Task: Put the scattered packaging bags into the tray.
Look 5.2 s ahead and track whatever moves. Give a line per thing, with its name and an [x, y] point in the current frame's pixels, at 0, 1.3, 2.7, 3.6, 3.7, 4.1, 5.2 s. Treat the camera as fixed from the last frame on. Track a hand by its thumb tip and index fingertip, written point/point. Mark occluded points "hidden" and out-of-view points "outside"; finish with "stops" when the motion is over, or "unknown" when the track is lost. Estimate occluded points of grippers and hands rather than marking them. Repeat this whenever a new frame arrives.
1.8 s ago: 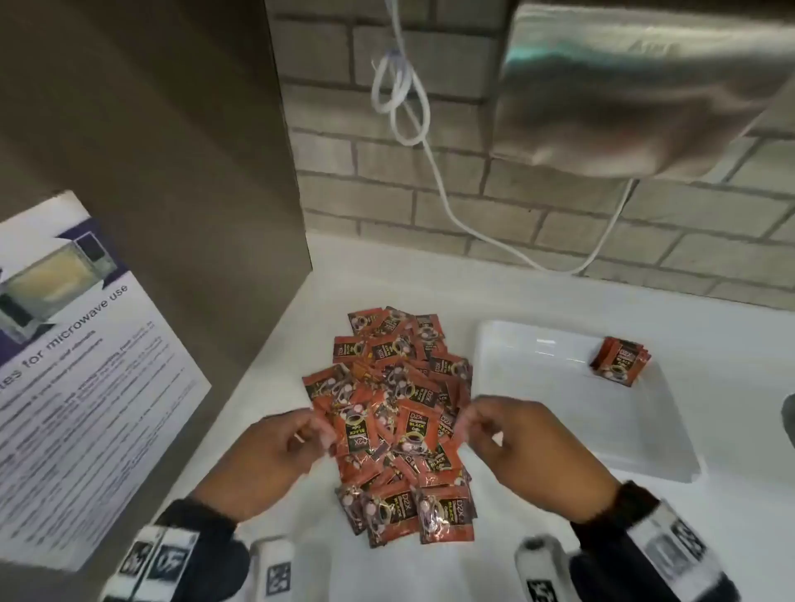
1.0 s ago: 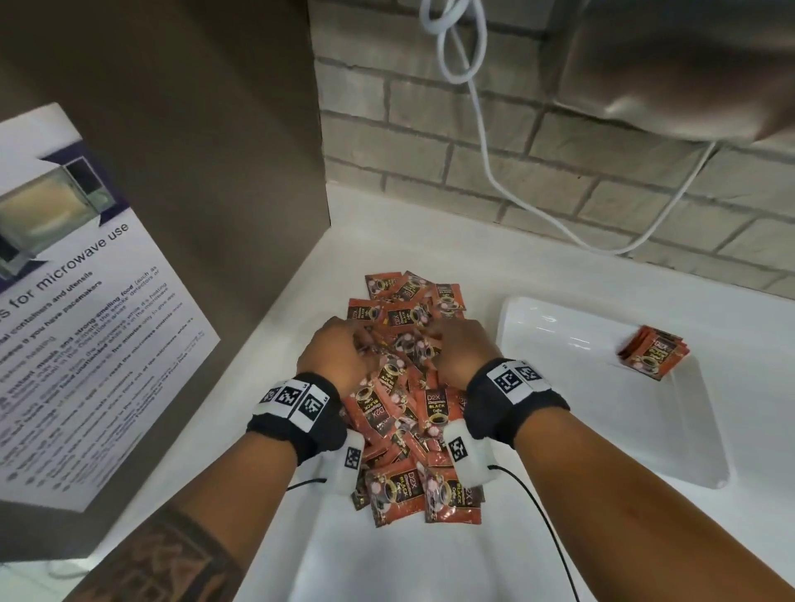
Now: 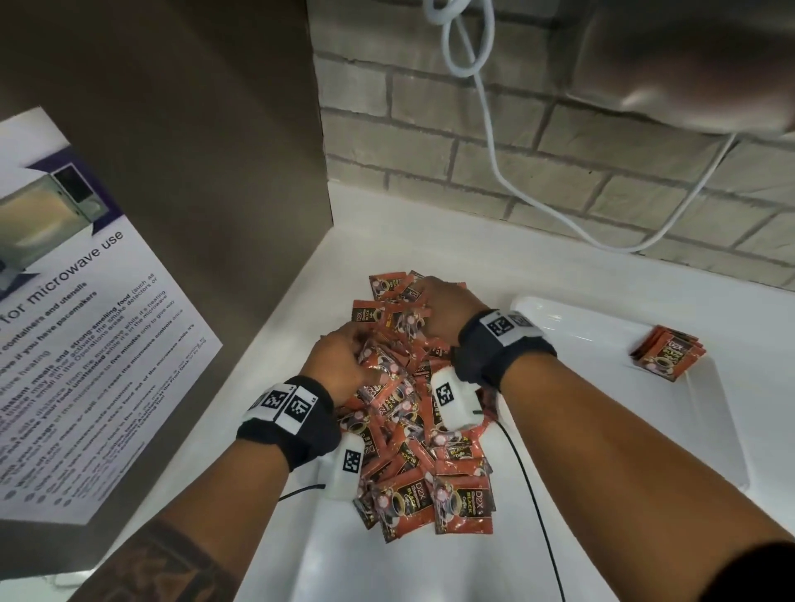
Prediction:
bunch of orange coffee sachets: [412, 320] [401, 325] [535, 410] stops
bunch of orange coffee sachets: hidden hidden hidden [380, 324] [379, 323] [376, 333] [396, 307]
bunch of orange coffee sachets: hidden hidden hidden [441, 330] [440, 329] [427, 330] [518, 292]
left hand: [387, 379]/[374, 330] [389, 370]/[376, 336] [447, 337]/[438, 307] [382, 361]/[362, 308] [378, 356]/[364, 307] [383, 341]/[390, 319] [410, 308]/[399, 281]
right hand: [427, 331]/[413, 285] [416, 341]/[401, 311] [549, 344]/[541, 338] [465, 347]/[460, 336] [457, 338]/[457, 329] [430, 348]/[432, 331] [529, 287]/[532, 286]

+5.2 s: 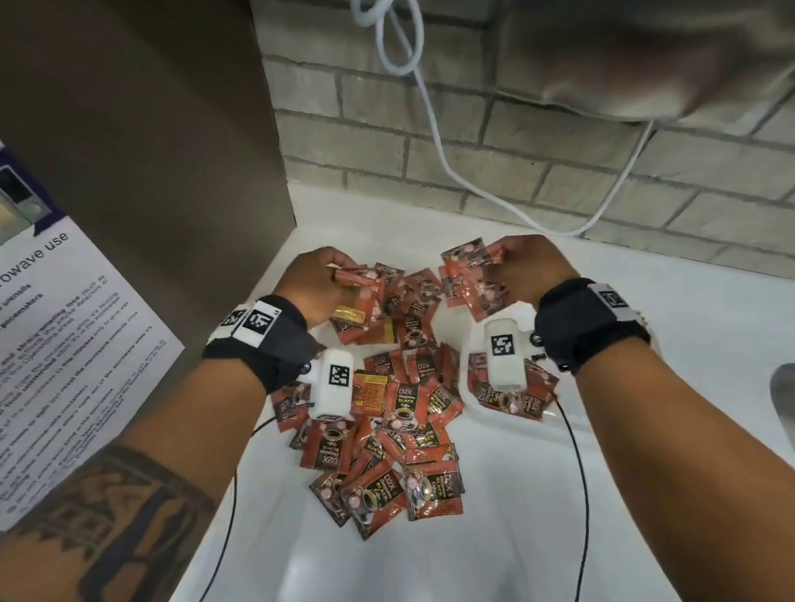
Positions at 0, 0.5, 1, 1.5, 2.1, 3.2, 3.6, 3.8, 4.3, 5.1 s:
bunch of orange coffee sachets: [356, 298] [508, 353] [501, 376] hidden hidden hidden hidden hidden hidden hidden
bunch of orange coffee sachets: [472, 278] [543, 347] [527, 354] hidden hidden hidden hidden hidden hidden hidden
bunch of orange coffee sachets: hidden hidden hidden [365, 282] [380, 278] [357, 287] [354, 284] [360, 281] [363, 285] [479, 303]
bunch of orange coffee sachets: hidden hidden hidden [394, 302] [398, 307] [405, 308] [379, 306] [381, 305] [382, 316] [515, 337]
left hand: [371, 299]/[358, 273] [522, 354]/[510, 333] [494, 322]/[484, 308] [371, 322]/[387, 303] [386, 291]/[390, 279] [348, 289]/[353, 279] [338, 294]/[348, 271] [343, 292]/[357, 273] [347, 287]/[360, 283] [475, 304]/[482, 292]
right hand: [482, 272]/[483, 271] [538, 345]/[546, 344] [529, 317]/[532, 320] [403, 304]/[415, 298] [410, 313]/[420, 308] [416, 324]/[421, 312] [388, 318]/[396, 300] [394, 305]/[395, 304] [384, 299]/[390, 302] [522, 310]/[535, 310]

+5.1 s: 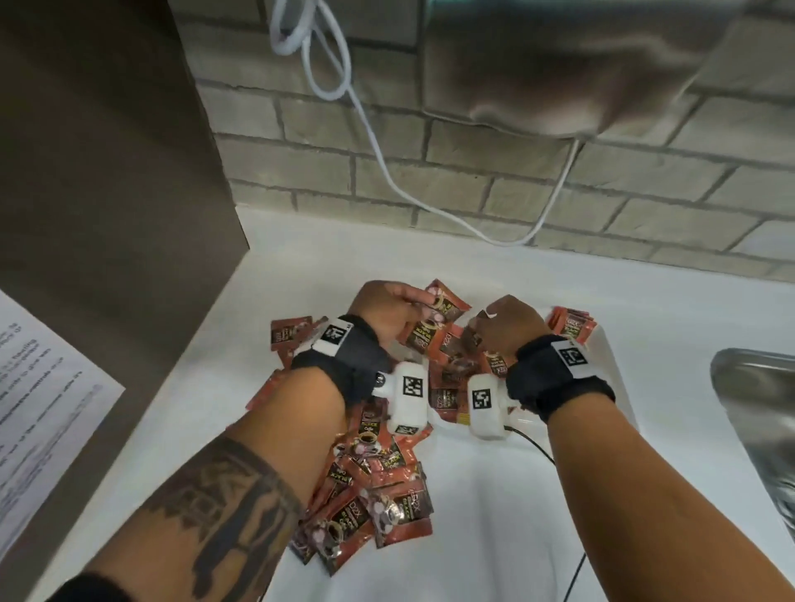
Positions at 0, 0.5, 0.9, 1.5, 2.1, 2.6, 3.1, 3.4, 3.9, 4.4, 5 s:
bunch of orange coffee sachets: [432, 318] [481, 353] hidden hidden hidden hidden hidden hidden hidden hidden hidden
bunch of orange coffee sachets: [472, 348] [497, 353] hidden hidden hidden hidden hidden hidden hidden hidden hidden
bunch of orange coffee sachets: [292, 335] [292, 335] [323, 336] [287, 309] [307, 361] [311, 346] [286, 318] [344, 302] [460, 338] [449, 369] hidden
bunch of orange coffee sachets: hidden hidden hidden [349, 336] [329, 390] [323, 388] [330, 336] [436, 297] [485, 351] [477, 386] hidden
left hand: [429, 318]/[434, 307] [463, 336]/[482, 338] [324, 334]/[289, 302] [293, 327]/[279, 320] [304, 394]/[286, 356] [305, 368]/[298, 341] [297, 333]/[278, 315] [364, 319]/[335, 296] [459, 350]/[443, 323] [384, 342]/[389, 314] [413, 384]/[415, 357]
right hand: [476, 321]/[490, 319] [499, 338]/[496, 341] [404, 316]/[393, 309] [349, 342]/[366, 331] [341, 415]/[359, 389] [348, 391]/[352, 388] [345, 349]/[347, 334] [444, 308]/[450, 300] [477, 357]/[494, 351] [463, 333]/[458, 323] [423, 366]/[412, 345]

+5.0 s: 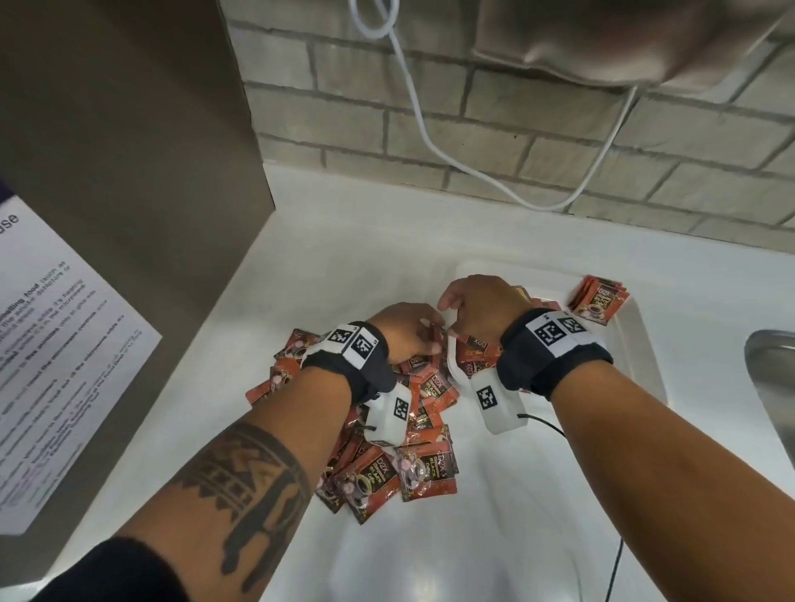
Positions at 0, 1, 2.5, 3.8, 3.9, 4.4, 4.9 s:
bunch of orange coffee sachets: [425, 362] [344, 302] [484, 316] hidden hidden hidden hidden
bunch of orange coffee sachets: hidden [398, 366] [507, 311] hidden hidden hidden hidden
bunch of orange coffee sachets: hidden hidden hidden [407, 332] [397, 323] [354, 360] [359, 354]
left hand: [441, 346]/[442, 321] [331, 298]/[330, 280] [472, 338]/[472, 317] [355, 335]/[344, 301] [355, 336]/[341, 305] [350, 342]/[339, 321] [335, 313]/[326, 283]
right hand: [451, 329]/[440, 308] [399, 353]/[394, 348] [521, 313]/[523, 309] [415, 329]/[414, 324] [403, 325]/[407, 316] [352, 379]/[358, 347] [369, 366]/[375, 353]

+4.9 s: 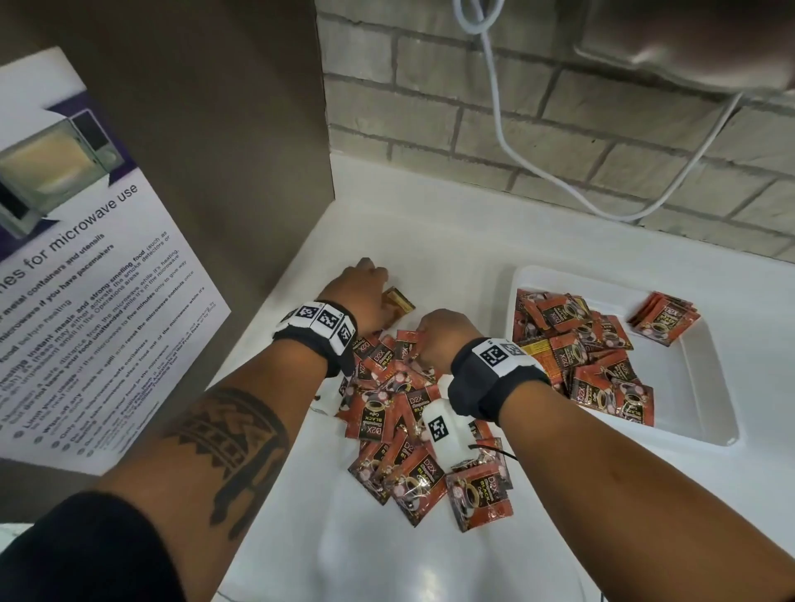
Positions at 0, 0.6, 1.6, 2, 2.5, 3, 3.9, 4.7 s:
bunch of orange coffee sachets: [397, 303] hidden [360, 314] [393, 260] [557, 317] [561, 336] hidden hidden
bunch of orange coffee sachets: [410, 348] [415, 339] [394, 336] [465, 281] [591, 333] [581, 339] hidden hidden
bunch of orange coffee sachets: hidden hidden hidden [372, 387] [372, 387] [372, 387] [370, 389] [341, 409]
bunch of orange coffee sachets: hidden hidden hidden hidden hidden hidden [419, 410] [417, 440]
left hand: [389, 305]/[382, 275] [361, 268]/[370, 241] [360, 342]/[350, 302] [412, 285]/[396, 257] [551, 337]/[534, 309] [546, 360]/[535, 311] [361, 398]/[361, 347] [338, 414]/[335, 364]
right hand: [419, 361]/[425, 348] [420, 350]/[426, 342] [400, 348]/[409, 340] [466, 267]/[474, 257] [580, 337]/[602, 344] [582, 329]/[583, 318] [420, 424]/[419, 376] [413, 473]/[404, 416]

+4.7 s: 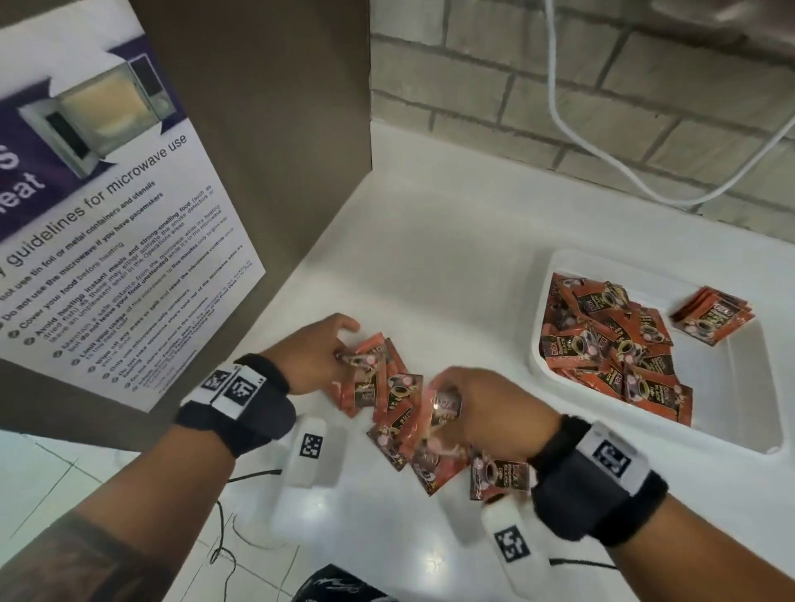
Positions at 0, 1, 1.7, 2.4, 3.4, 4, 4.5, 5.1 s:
white plastic tray: [655, 350] [655, 350] [655, 350] [655, 350] [655, 350] [655, 350] [587, 331] [463, 321]
bunch of orange coffee sachets: [366, 372] [422, 281] [598, 288] [590, 296] hidden hidden hidden hidden
bunch of orange coffee sachets: [437, 412] [511, 332] [625, 303] [630, 320] hidden hidden hidden hidden
bunch of orange coffee sachets: [400, 437] [400, 437] [400, 437] [443, 408] [538, 336] [590, 336] stops
bunch of orange coffee sachets: [497, 475] [497, 475] [497, 475] [495, 449] [584, 364] [646, 366] [598, 367] [598, 367]
left hand: [361, 380]/[362, 332] [411, 296]/[404, 268] [593, 288]/[574, 263] [425, 442]/[466, 369] [541, 360]/[545, 324] [585, 307]/[577, 281] [476, 295]/[482, 273] [348, 289]/[362, 275]
right hand: [432, 442]/[427, 387] [512, 325]/[534, 309] [632, 301]/[650, 288] [494, 490]/[482, 395] [577, 365]/[590, 348] [680, 354]/[685, 337] [701, 386]/[709, 368] [574, 364]/[582, 348]

